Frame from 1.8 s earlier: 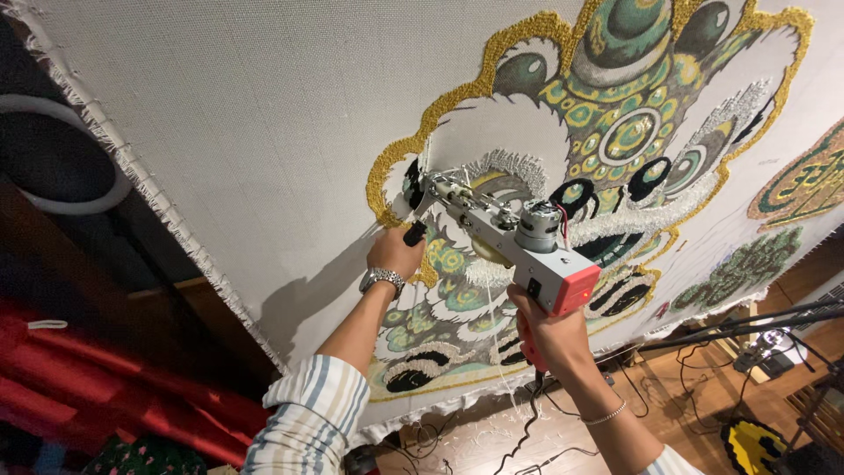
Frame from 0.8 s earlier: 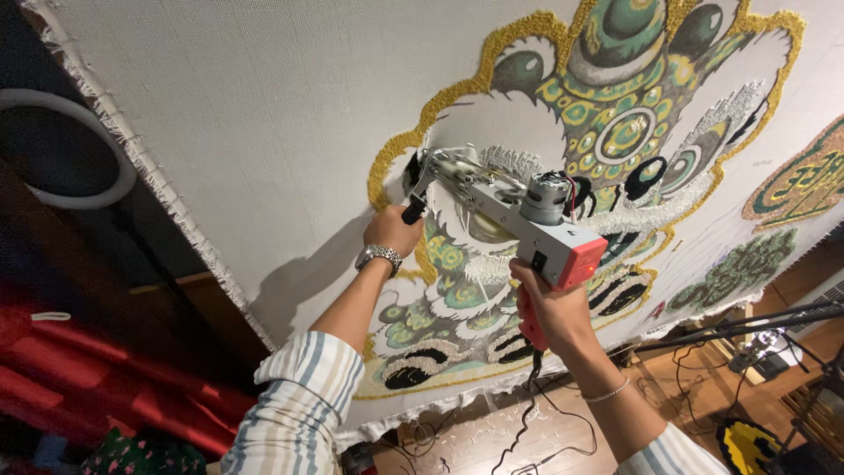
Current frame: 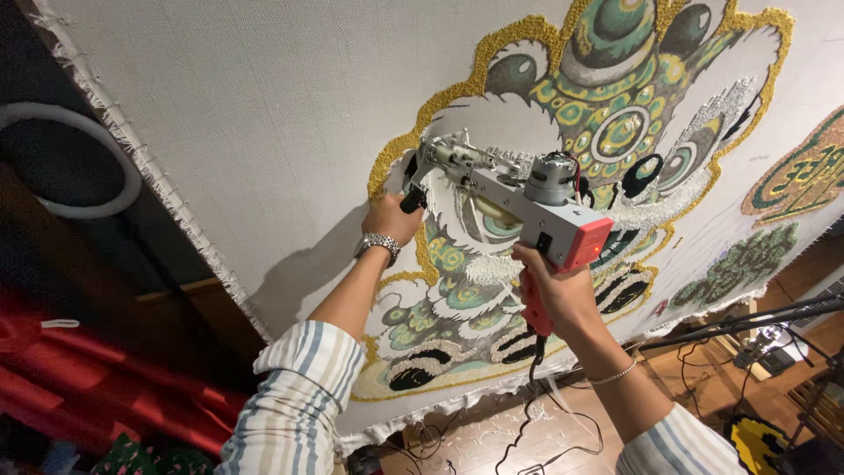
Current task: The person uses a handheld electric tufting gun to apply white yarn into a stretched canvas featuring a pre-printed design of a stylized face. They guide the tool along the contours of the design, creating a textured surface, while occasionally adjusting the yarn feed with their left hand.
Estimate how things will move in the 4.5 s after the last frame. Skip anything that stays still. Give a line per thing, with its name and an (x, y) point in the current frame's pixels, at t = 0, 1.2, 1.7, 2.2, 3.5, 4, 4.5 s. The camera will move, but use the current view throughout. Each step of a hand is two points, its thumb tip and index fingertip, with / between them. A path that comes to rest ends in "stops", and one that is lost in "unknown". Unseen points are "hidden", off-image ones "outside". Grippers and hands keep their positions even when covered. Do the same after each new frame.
grey and red tufting gun: (525, 207) (530, 204) (530, 204) (542, 209) (581, 263) (567, 262) (561, 257)
white yarn strand: (485, 251) (507, 284) (506, 254) (475, 230) (502, 320) (492, 322) (488, 319)
left hand: (420, 212)/(412, 212) (421, 205)/(407, 201) (422, 203)/(414, 203) (456, 207)/(445, 217) (501, 277)/(503, 283) (490, 286)/(493, 290) (488, 286)/(490, 287)
right hand: (519, 250)/(522, 260) (522, 247)/(523, 258) (524, 247)/(524, 259) (542, 254)/(533, 258) (618, 308)/(585, 308) (599, 306)/(572, 311) (588, 297)/(564, 304)

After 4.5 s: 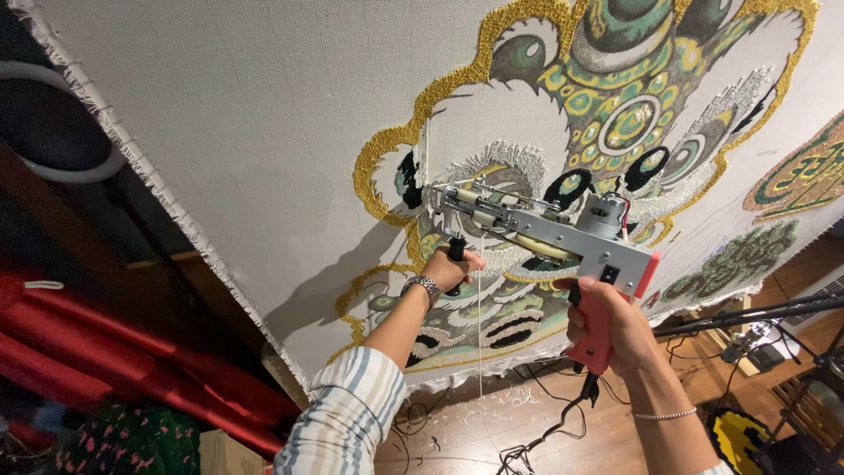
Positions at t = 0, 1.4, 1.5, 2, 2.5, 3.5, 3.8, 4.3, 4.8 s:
grey and red tufting gun: (559, 236) (556, 234) (552, 233) (519, 229) (516, 228) (520, 210) (522, 203) (526, 200) (529, 192)
white yarn strand: (480, 297) (479, 297) (477, 297) (468, 283) (479, 274) (507, 259) (504, 255) (476, 277) (501, 240)
left hand: (482, 263)/(484, 265) (483, 256)/(481, 259) (480, 254)/(478, 256) (437, 229)/(422, 243) (423, 223)/(414, 222) (420, 209)/(414, 209) (421, 206)/(415, 203) (424, 199)/(416, 196) (424, 194)/(414, 192)
right hand: (585, 281)/(559, 287) (583, 278)/(554, 284) (575, 276)/(550, 282) (519, 272)/(522, 279) (514, 271)/(515, 280) (517, 254)/(517, 266) (520, 250)/(520, 262) (523, 245)/(522, 259) (527, 239)/(524, 252)

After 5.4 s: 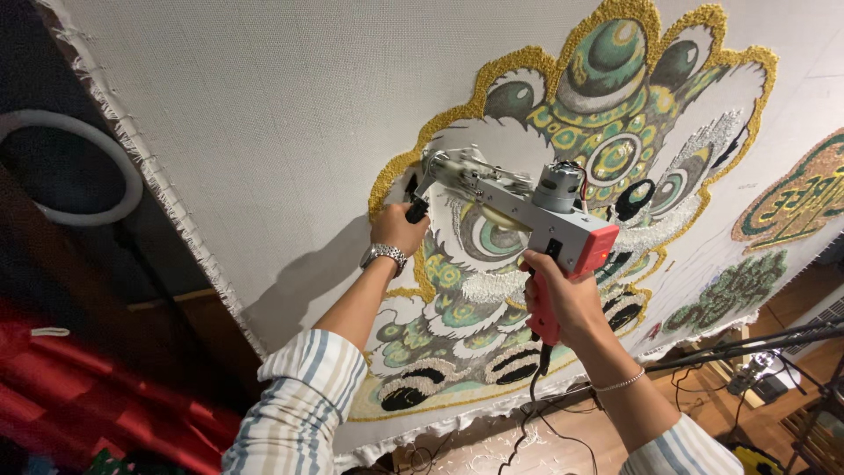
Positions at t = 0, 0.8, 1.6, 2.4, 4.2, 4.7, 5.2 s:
grey and red tufting gun: (530, 212) (530, 208) (533, 209) (624, 231) (529, 255) (482, 314) (462, 363)
white yarn strand: (508, 270) (514, 252) (508, 268) (552, 305) (550, 371) (671, 46) (459, 270)
left hand: (427, 219)/(419, 218) (426, 209)/(420, 212) (431, 209)/(424, 214) (539, 245)/(543, 240) (458, 279)/(466, 291) (423, 319)/(428, 318) (399, 335)/(400, 337)
right hand: (529, 255)/(528, 269) (530, 249)/(527, 263) (533, 251)/(529, 266) (663, 283)/(628, 280) (817, 361)/(829, 375) (660, 21)/(634, 30) (452, 233)/(442, 197)

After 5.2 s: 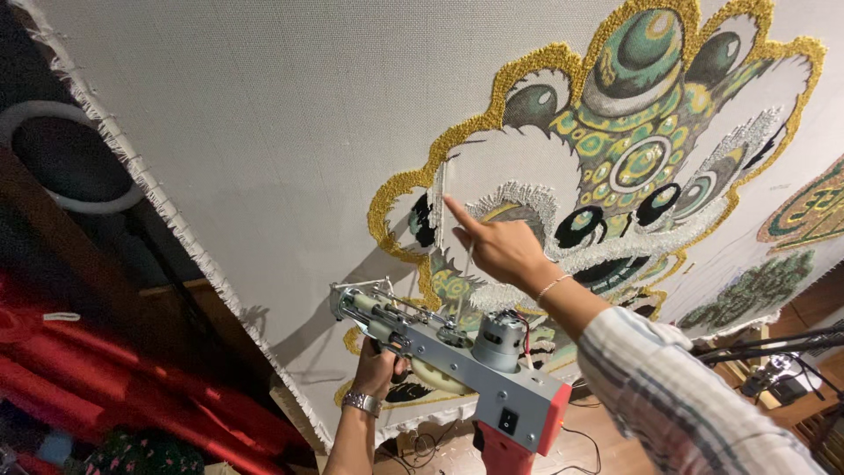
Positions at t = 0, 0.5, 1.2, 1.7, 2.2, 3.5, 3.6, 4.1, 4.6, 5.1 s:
grey and red tufting gun: (464, 369) (465, 382) (467, 378) (447, 380) (438, 384) (555, 293) (573, 293) (638, 321) (644, 332) (612, 330)
white yarn strand: (464, 277) (457, 268) (453, 247) (425, 237) (460, 263) (451, 349) (464, 354) (501, 390) (511, 401) (493, 399)
left hand: (400, 336)/(401, 339) (398, 352)/(396, 346) (396, 356)/(392, 343) (380, 357)/(376, 348) (376, 351)/(380, 351) (450, 310)/(456, 305) (475, 304)/(480, 307) (513, 312)/(530, 303) (542, 333)/(535, 335) (522, 334)/(507, 335)
right hand: (458, 236)/(450, 196) (452, 219)/(441, 181) (440, 234)/(451, 230) (421, 218)/(428, 216) (454, 250)/(459, 249) (646, 388)/(591, 366) (639, 359)/(601, 359) (686, 376)/(657, 385) (693, 393)/(663, 394) (642, 388)/(635, 387)

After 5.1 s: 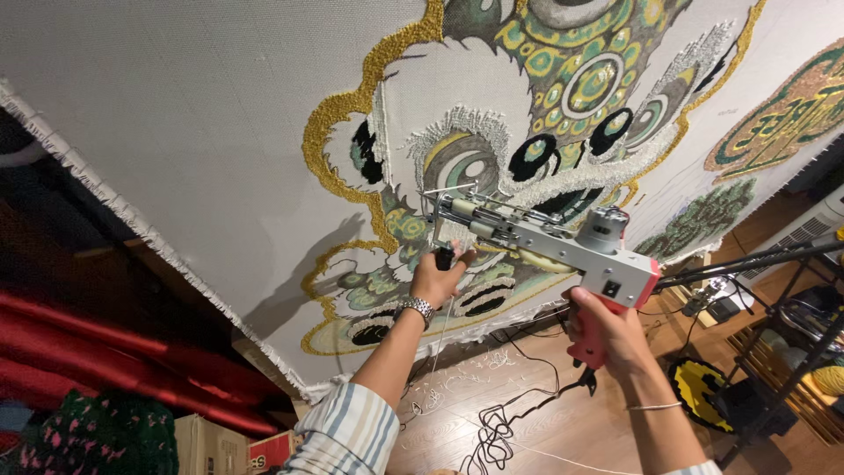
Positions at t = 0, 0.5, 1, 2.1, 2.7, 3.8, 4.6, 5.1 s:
grey and red tufting gun: (554, 245) (514, 247) (505, 245) (496, 243) (485, 240) (456, 244) (449, 227) (448, 221)
white yarn strand: (444, 323) (423, 306) (427, 293) (419, 289) (421, 285) (412, 283) (420, 272) (406, 262)
left hand: (470, 259)/(457, 263) (438, 247)/(423, 244) (433, 246)/(423, 243) (425, 244)/(416, 244) (415, 239)/(404, 244) (382, 218)/(366, 233) (377, 203)/(357, 218) (376, 200)/(357, 216)
right hand: (578, 294)/(573, 296) (524, 288)/(523, 295) (518, 289)/(521, 293) (505, 284)/(510, 291) (488, 280)/(492, 288) (448, 289)/(456, 304) (444, 273)/(452, 282) (443, 269)/(450, 267)

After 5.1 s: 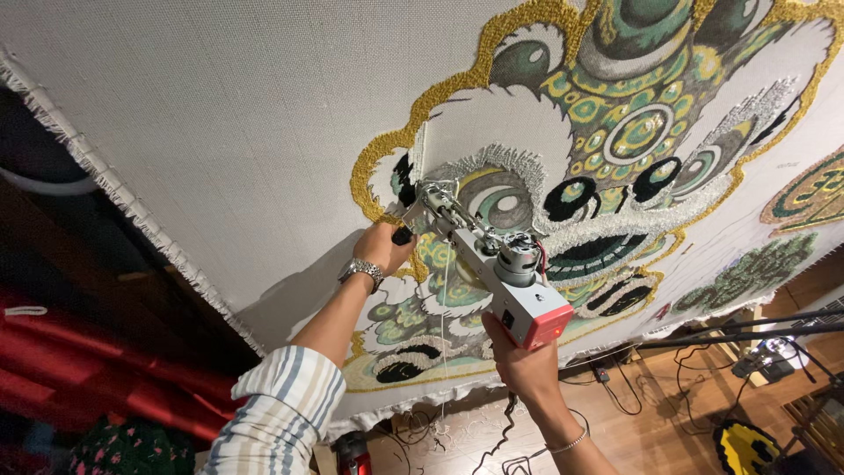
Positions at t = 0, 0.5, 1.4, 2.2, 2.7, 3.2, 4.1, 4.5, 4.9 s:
grey and red tufting gun: (492, 268) (496, 262) (499, 246) (503, 234) (506, 227) (509, 217) (517, 212) stops
white yarn strand: (444, 303) (450, 304) (456, 294) (464, 286) (478, 276) (463, 234) (456, 235) (455, 226) (457, 225)
left hand: (419, 240)/(399, 254) (419, 231)/(401, 244) (421, 216)/(400, 226) (420, 206)/(400, 215) (421, 195)/(402, 203) (420, 187)/(401, 203) (422, 178)/(403, 193) (425, 175)/(408, 186) (426, 173)/(411, 188)
right hand: (488, 319)/(495, 317) (491, 313)/(496, 318) (494, 298)/(500, 308) (498, 287)/(506, 305) (502, 283)/(508, 303) (503, 275)/(507, 287) (507, 270)/(509, 280) stops

